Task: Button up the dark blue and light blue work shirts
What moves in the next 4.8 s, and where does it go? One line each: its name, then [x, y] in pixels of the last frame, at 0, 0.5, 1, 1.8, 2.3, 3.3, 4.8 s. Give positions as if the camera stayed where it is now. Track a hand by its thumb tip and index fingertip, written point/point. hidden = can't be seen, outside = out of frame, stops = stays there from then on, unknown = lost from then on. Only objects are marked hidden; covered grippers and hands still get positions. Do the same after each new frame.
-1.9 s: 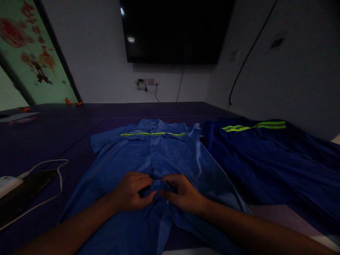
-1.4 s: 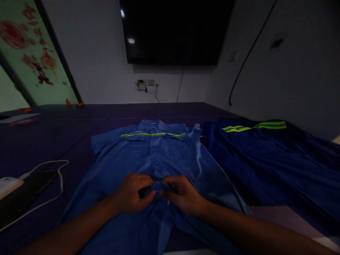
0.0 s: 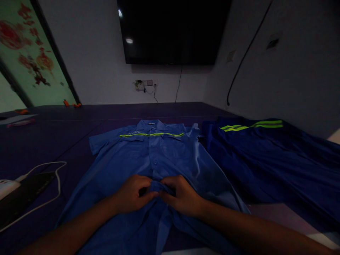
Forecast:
left hand: [158, 194]/[149, 199] [156, 194]/[143, 199] [155, 194]/[144, 200] [155, 201]/[148, 199] [154, 199]/[147, 200] [153, 193]/[150, 195] [153, 192]/[145, 198]
right hand: [161, 194]/[162, 198] [161, 193]/[156, 189] [164, 196]/[154, 196] [167, 200]/[154, 201] [166, 199]/[154, 199] [167, 198]/[155, 200] [162, 197]/[158, 199]

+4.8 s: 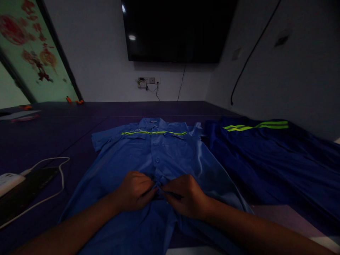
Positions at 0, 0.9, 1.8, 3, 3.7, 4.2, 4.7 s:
left hand: [156, 189]/[148, 195] [155, 190]/[151, 194] [154, 189]/[151, 193] [153, 189]/[156, 185] [154, 191]/[157, 189] [161, 205]/[150, 195] [154, 217]/[151, 196]
right hand: [165, 195]/[160, 196] [163, 195]/[154, 192] [163, 195]/[154, 192] [165, 187]/[159, 189] [162, 185]/[157, 188] [163, 183]/[161, 189] [167, 207]/[155, 182]

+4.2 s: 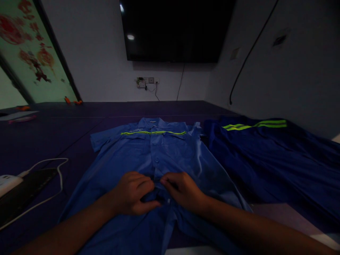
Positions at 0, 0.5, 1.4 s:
light blue work shirt: [156, 168] [156, 170] [155, 191]
left hand: [160, 206]/[149, 195] [154, 218]/[150, 196] outside
right hand: [162, 183]/[160, 189] [166, 208]/[154, 183] outside/[261, 228]

